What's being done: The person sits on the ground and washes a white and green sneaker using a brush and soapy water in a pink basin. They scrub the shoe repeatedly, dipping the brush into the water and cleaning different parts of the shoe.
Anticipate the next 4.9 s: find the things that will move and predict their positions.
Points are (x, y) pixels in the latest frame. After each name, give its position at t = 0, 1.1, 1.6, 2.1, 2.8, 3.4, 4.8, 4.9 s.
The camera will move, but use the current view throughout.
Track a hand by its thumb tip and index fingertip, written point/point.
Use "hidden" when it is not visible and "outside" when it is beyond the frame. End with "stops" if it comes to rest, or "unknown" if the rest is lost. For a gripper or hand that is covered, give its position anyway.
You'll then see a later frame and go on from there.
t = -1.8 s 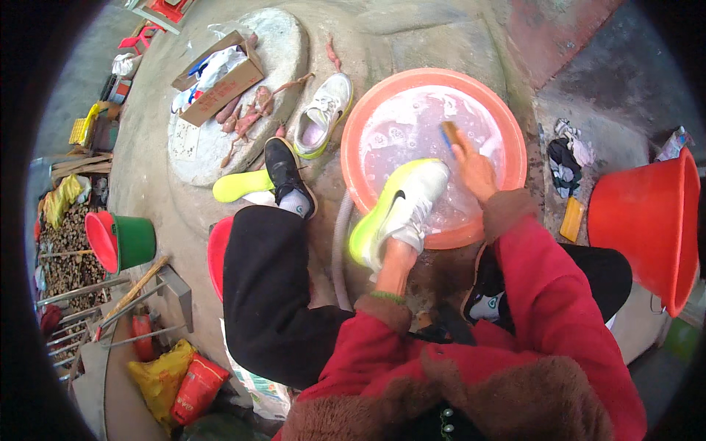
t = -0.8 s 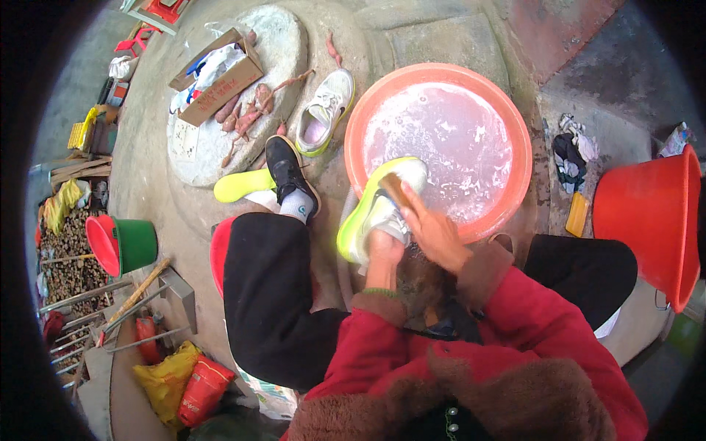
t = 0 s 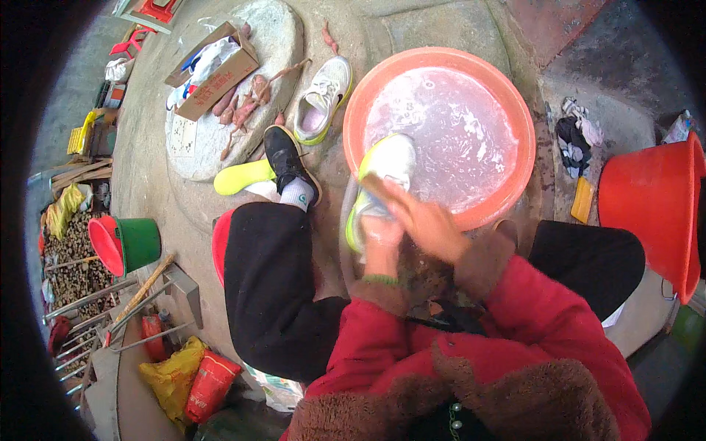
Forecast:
white and neon green sneaker: (382, 185) (391, 182) (392, 184) (394, 182) (398, 183) (391, 181) (405, 204) (404, 204)
wooden brush with blue bristles: (382, 191) (380, 191) (452, 164) (390, 216) (396, 220) (448, 160) (439, 137) (440, 137)
left hand: (365, 189)/(379, 175) (365, 183)/(377, 171) (374, 175)/(392, 159) (367, 182)/(385, 171) (372, 183)/(386, 169) (370, 176)/(387, 158) (431, 190)/(436, 173) (431, 191)/(436, 175)
right hand: (395, 214)/(391, 188) (400, 216)/(395, 189) (460, 165)/(462, 152) (394, 212)/(388, 181) (394, 220)/(389, 187) (452, 167)/(454, 152) (434, 159)/(449, 125) (433, 158)/(447, 122)

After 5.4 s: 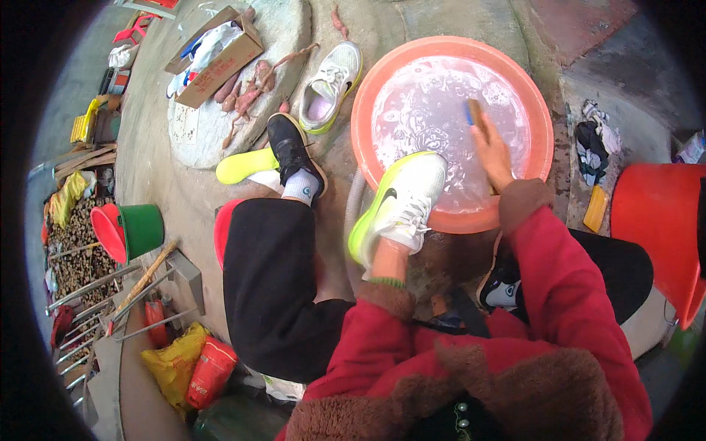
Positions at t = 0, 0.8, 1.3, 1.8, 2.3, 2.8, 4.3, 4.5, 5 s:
white and neon green sneaker: (399, 206) (400, 212) (404, 211) (400, 211) (402, 202) (400, 209) (398, 200) (414, 201) (429, 200)
wooden brush with blue bristles: (475, 120) (426, 151) (437, 150) (432, 151) (484, 133) (425, 162) (446, 131) (454, 164) (479, 207)
left hand: (424, 196)/(424, 175) (433, 191)/(432, 181) (432, 193)/(434, 182) (428, 197)/(431, 186) (421, 198)/(424, 186) (425, 197)/(428, 183) (372, 191)/(389, 176) (385, 185)/(400, 169) (393, 197)/(409, 177)
right hand: (469, 131)/(480, 118) (430, 178)/(429, 150) (437, 173)/(441, 146) (434, 176)/(437, 149) (473, 139)/(479, 126) (431, 179)/(434, 153) (437, 153)/(447, 121) (452, 182)/(446, 149) (459, 219)/(442, 157)

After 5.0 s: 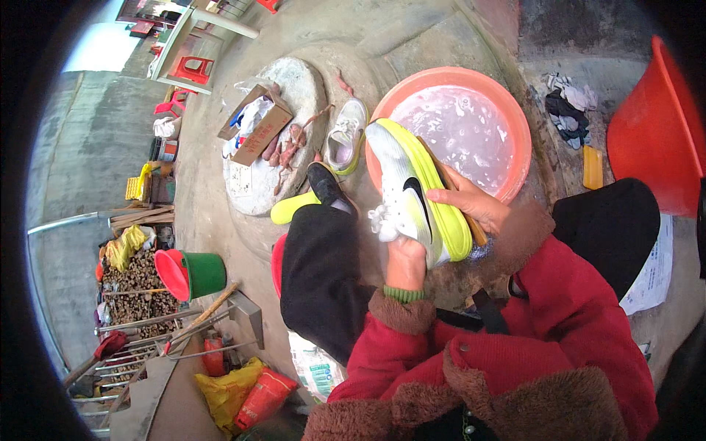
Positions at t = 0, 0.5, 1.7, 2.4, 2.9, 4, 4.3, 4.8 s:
white and neon green sneaker: (415, 192) (415, 183) (426, 161) (423, 168) (420, 172) (424, 169) (426, 168) (442, 156)
wooden brush with blue bristles: (450, 185) (447, 171) (462, 151) (451, 156) hidden (455, 155) (455, 155) (473, 156)
left hand: (391, 197)/(401, 182) (397, 186)/(408, 171) (412, 209)/(397, 164) (414, 177)/(406, 165) (418, 177)/(402, 166) (418, 176)/(411, 164) (420, 176)/(415, 165) (436, 200)/(441, 175)
right hand: (426, 192)/(418, 159) (427, 190)/(425, 153) (439, 165)/(439, 132) (432, 176)/(436, 140) unknown

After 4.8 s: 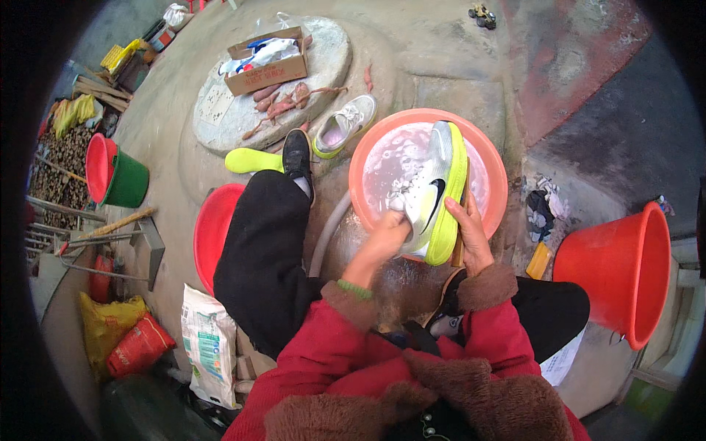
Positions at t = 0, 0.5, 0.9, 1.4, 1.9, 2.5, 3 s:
white and neon green sneaker: (437, 193) (428, 207) (402, 223) hidden hidden hidden hidden
wooden brush with blue bristles: (464, 207) (456, 225) (432, 246) (442, 210) (394, 231) (395, 214) (442, 193)
left hand: (410, 226)/(424, 207) (419, 230)/(429, 224) unknown
right hand: (446, 201)/(452, 178) (437, 209)/(438, 193) (413, 221)/(417, 209) (440, 212)/(443, 204) (397, 229)/(401, 206) (401, 227)/(405, 205) (437, 199)/(450, 185)

